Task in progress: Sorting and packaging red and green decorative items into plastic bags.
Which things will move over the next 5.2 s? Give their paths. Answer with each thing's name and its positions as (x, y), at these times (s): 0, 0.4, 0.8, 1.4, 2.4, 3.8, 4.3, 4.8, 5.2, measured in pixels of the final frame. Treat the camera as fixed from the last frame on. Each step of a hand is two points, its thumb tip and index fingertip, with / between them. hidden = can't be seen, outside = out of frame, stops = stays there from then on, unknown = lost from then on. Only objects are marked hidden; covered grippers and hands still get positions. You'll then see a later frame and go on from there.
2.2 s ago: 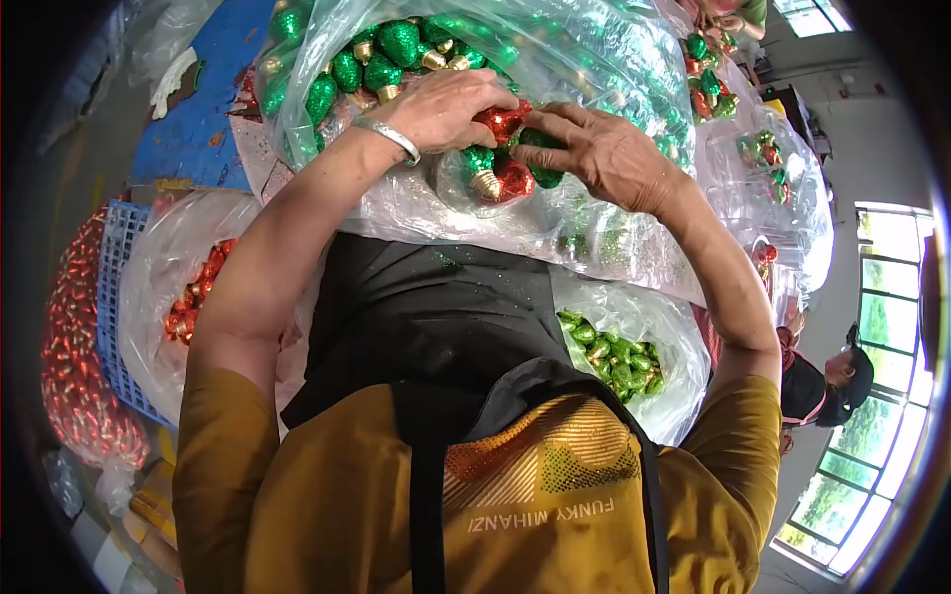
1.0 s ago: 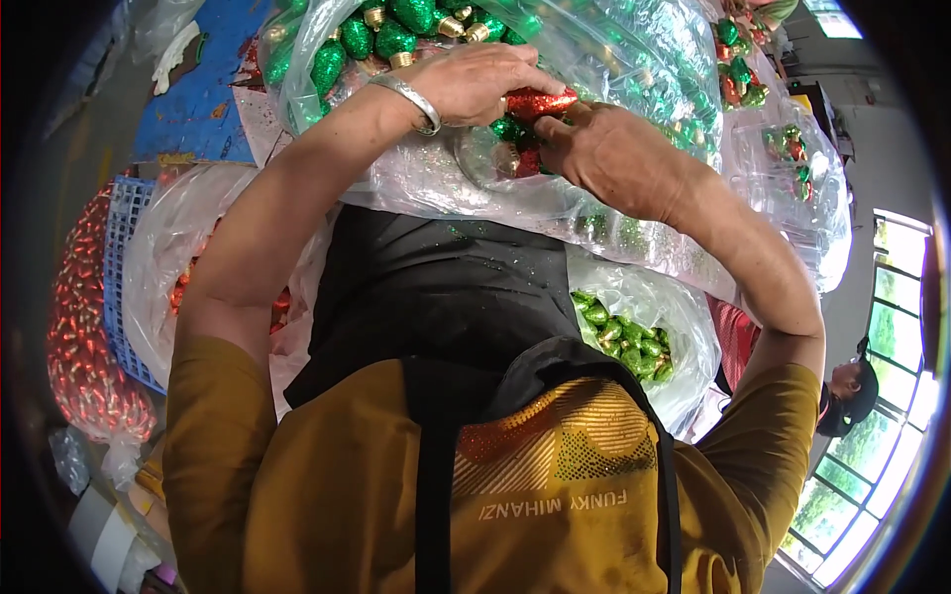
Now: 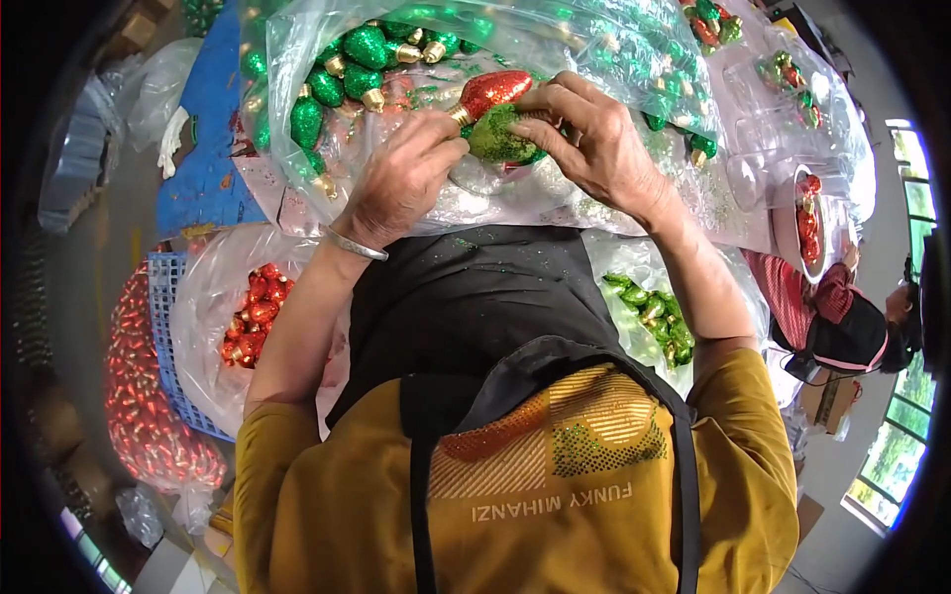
clear plastic tub: (487, 166) (487, 166) (487, 166) (487, 166) (487, 166) (518, 164) (767, 57) (708, 33) (717, 20)
red glitter bulb ornament: (492, 92) (479, 77) hidden hidden hidden (498, 86) (795, 34) (731, 20) hidden
green glitter bulb ornament: hidden (527, 90) (525, 71) (506, 88) (503, 102) (549, 96) (813, 62) (743, 35) hidden
lime glitter bulb ornament: (501, 135) (483, 124) (494, 118) (479, 131) (484, 168) (503, 136) (775, 37) (713, 18) hidden
left hand: (458, 161)/(461, 145) (450, 153)/(455, 140) (507, 73)/(520, 44) (485, 100)/(503, 64) (488, 111)/(502, 66) (452, 131)/(459, 74) (381, 162)/(382, 148) (460, 82)/(463, 74) (460, 56)/(465, 47)
right hand: (514, 122)/(533, 104) (517, 129)/(520, 103) (525, 117)/(523, 93) (507, 127)/(519, 109) (508, 154)/(501, 135) (543, 174)/(550, 154) (781, 66)/(790, 62) (708, 38)/(722, 24) (745, 69)/(768, 72)

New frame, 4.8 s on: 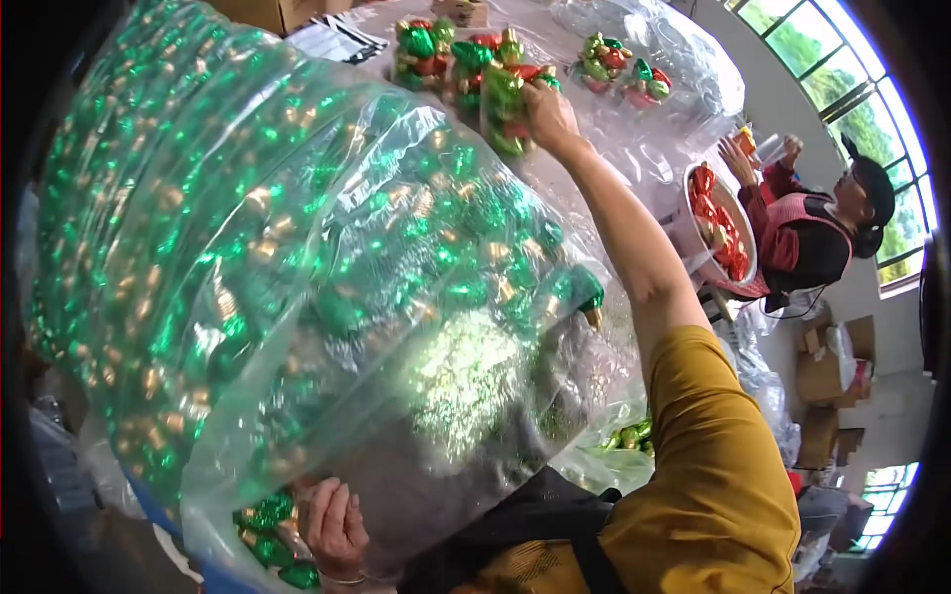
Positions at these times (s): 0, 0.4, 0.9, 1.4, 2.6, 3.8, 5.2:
clear plastic tub: (508, 116) (510, 80) stops
clear plastic tub: hidden hidden (624, 341) (418, 480) (427, 483) stops
large plastic bag of green ornaments: (297, 267) (297, 267) (297, 267) (297, 267) (282, 392) (347, 441) (347, 441)
left hand: (346, 498)/(341, 488) (324, 480)/(318, 468) (395, 586)/(385, 584) outside (243, 588)/(228, 581) outside (361, 528)/(329, 506)
right hand: (512, 122)/(517, 88) (568, 110)/(591, 89) (567, 425)/(553, 413) (413, 539)/(387, 523) (383, 143)/(416, 121) (469, 536)/(436, 534) (490, 526)/(485, 520)

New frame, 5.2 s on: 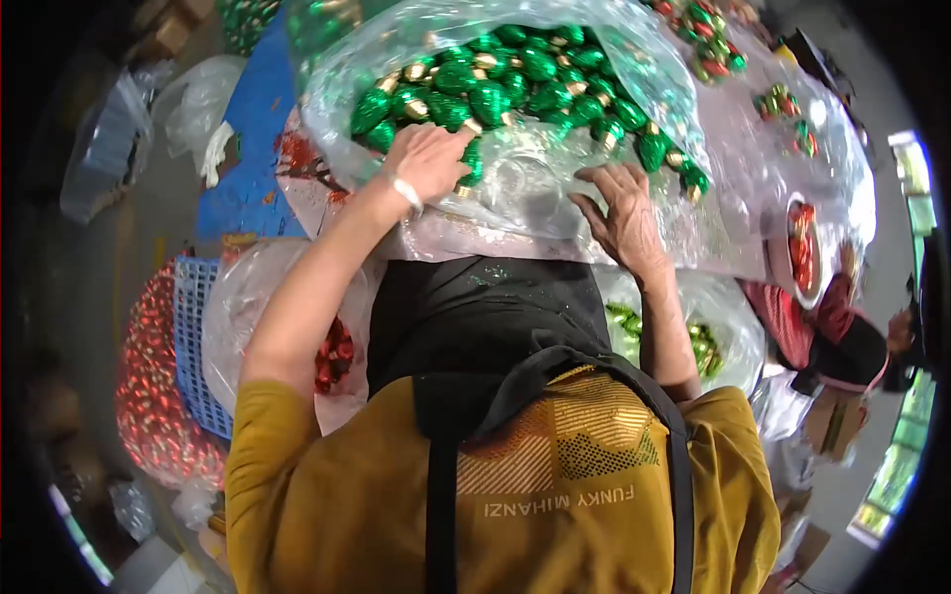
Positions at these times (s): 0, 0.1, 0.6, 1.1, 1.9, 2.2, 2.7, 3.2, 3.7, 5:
clear plastic tub: (523, 181) (523, 181) (523, 181) (523, 181) (523, 181) (523, 181) (523, 181) (523, 181) (502, 203) (500, 213)
red glitter bulb ornament: hidden hidden (395, 180) (471, 149) (482, 156) (485, 158) (545, 121) (493, 214) stops
green glitter bulb ornament: hidden hidden (441, 148) (519, 81) (577, 137) (571, 155) (573, 166) (573, 166) (573, 166) (505, 189)
lime glitter bulb ornament: hidden hidden hidden hidden (627, 134) (612, 130) (590, 146) (585, 171) (527, 196) hidden
left hand: (456, 162)/(456, 127) (474, 170)/(479, 131) (440, 163)/(435, 119) (507, 107)/(458, 32) (547, 153)/(575, 99) (549, 162)/(556, 124) (584, 100)/(573, 93) (512, 163)/(510, 151) (473, 209)/(476, 199) (468, 207)/(472, 199)
right hand: (580, 192)/(584, 178) (616, 201)/(621, 188) (631, 340)/(636, 341) (620, 336)/(630, 328) (630, 125)/(622, 116) (605, 119)/(605, 105) (564, 157)/(583, 129) (586, 155)/(586, 153) (512, 189)/(522, 181) (523, 193)/(521, 175)

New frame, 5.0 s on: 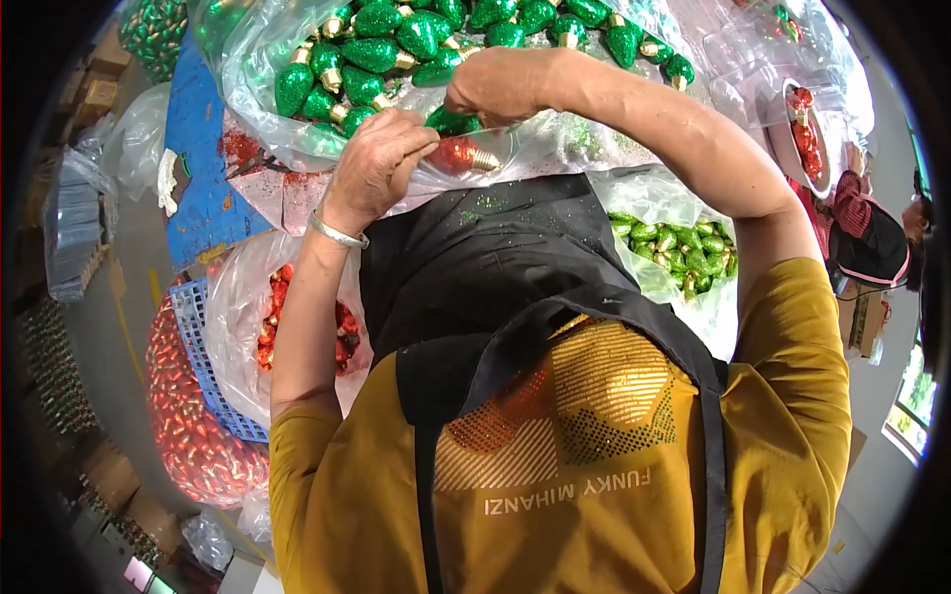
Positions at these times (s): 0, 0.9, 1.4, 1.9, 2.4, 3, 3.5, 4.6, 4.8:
clear plastic tub: (470, 147) (475, 149) (479, 157) (483, 153) (485, 145) (488, 145) (492, 149) (487, 138) (484, 143)
green glitter bulb ornament: (450, 120) (451, 117) (447, 120) (454, 116) (460, 112) hidden hidden (476, 109) (470, 123)
left hand: (427, 150)/(429, 140) (431, 150)/(433, 140) (431, 152)/(435, 140) (437, 146)/(441, 133) (440, 141)/(444, 131) (451, 142)/(452, 135) (454, 130)/(454, 124) (454, 144)/(452, 138) (450, 143)/(447, 136)
right hand: (488, 120)/(481, 101) (488, 129)/(484, 117) (490, 167)/(495, 147) (482, 166)/(472, 163) (509, 131)/(501, 128) (463, 132)/(472, 125) (473, 141)/(467, 129) (490, 118)/(479, 97) (481, 120)/(472, 107)

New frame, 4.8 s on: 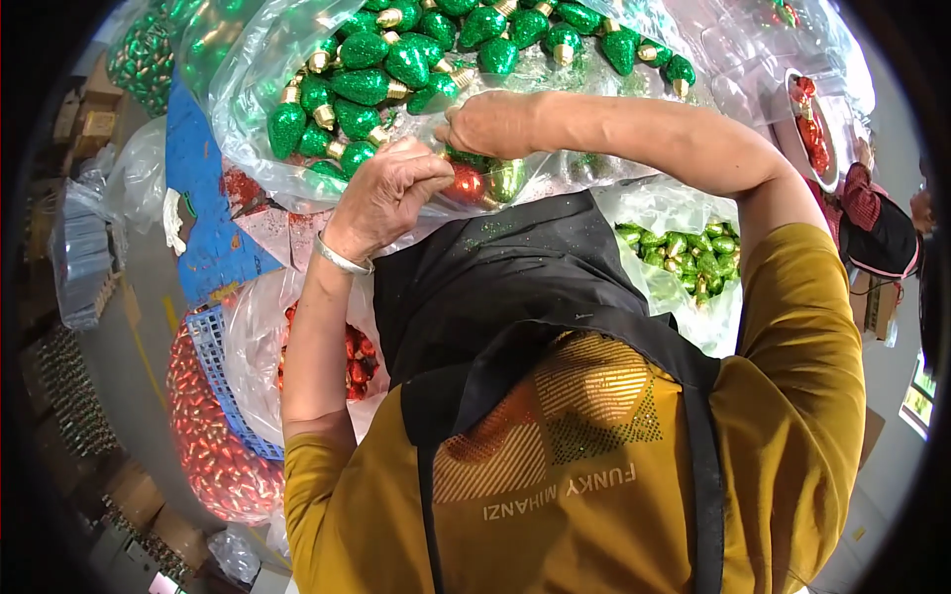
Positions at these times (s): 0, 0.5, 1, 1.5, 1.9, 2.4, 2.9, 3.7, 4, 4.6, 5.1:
clear plastic tub: (483, 174) (489, 171) (477, 154) (467, 140) (487, 154) stops
green glitter bulb ornament: (467, 154) (487, 160) (509, 167) stops
red glitter bulb ornament: hidden hidden hidden hidden hidden hidden hidden (297, 351) (348, 179) (447, 176) (499, 178)
green glitter bulb ornament: hidden hidden hidden hidden hidden hidden hidden (484, 45) (609, 48) (552, 125) (520, 103)
lime glitter bulb ornament: hidden hidden hidden hidden hidden hidden hidden hidden (631, 120) (594, 163) (577, 144)
left hand: (447, 181)/(444, 174) (445, 176)/(444, 168) (415, 186)/(423, 165) (477, 177)/(475, 165) (408, 188)/(426, 177) (310, 252)/(304, 241) (349, 352)/(341, 347) (311, 342)/(288, 333) (358, 206)/(314, 152) (488, 174)/(490, 157) (489, 209)/(491, 182)
right hand: (479, 146)/(468, 133) (477, 179)/(474, 156) (509, 116)/(513, 95) (648, 266)/(652, 268) (643, 248)/(646, 248) (688, 236)/(691, 233) (644, 243)/(644, 227) (500, 65)/(470, 31) (628, 42)/(591, 24) (574, 146)/(549, 107) (527, 109)/(528, 75)

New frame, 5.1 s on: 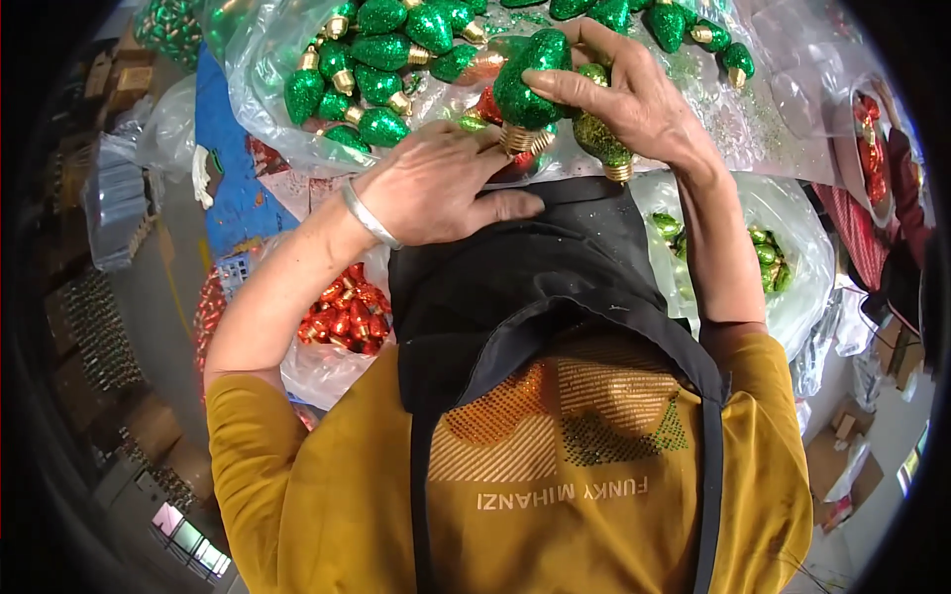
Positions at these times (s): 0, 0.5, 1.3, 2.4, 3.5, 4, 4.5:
clear plastic tub: (498, 137) (498, 137) (502, 152) (501, 139) (503, 136) (499, 124) (483, 119)
red glitter bulb ornament: (514, 160) (519, 175) (524, 170) (505, 149) (498, 145) (478, 143) (471, 139)
green glitter bulb ornament: (532, 83) (480, 100) (473, 124) (435, 105) hidden hidden hidden
lime glitter bulb ornament: (602, 131) (599, 139) (595, 151) (468, 82) (510, 111) stops
left hand: (500, 193)/(506, 163) (503, 200)/(515, 175) (504, 197)/(508, 181) (480, 157)/(495, 139) (493, 162)/(488, 139) (478, 132)/(495, 63) (447, 138)/(505, 68)
right hand: (538, 91)/(547, 51) (500, 120)/(488, 69) (481, 118)/(524, 103) (465, 84)/(470, 20) (488, 96)/(487, 86) (638, 126)/(647, 107) (679, 241)/(690, 240)

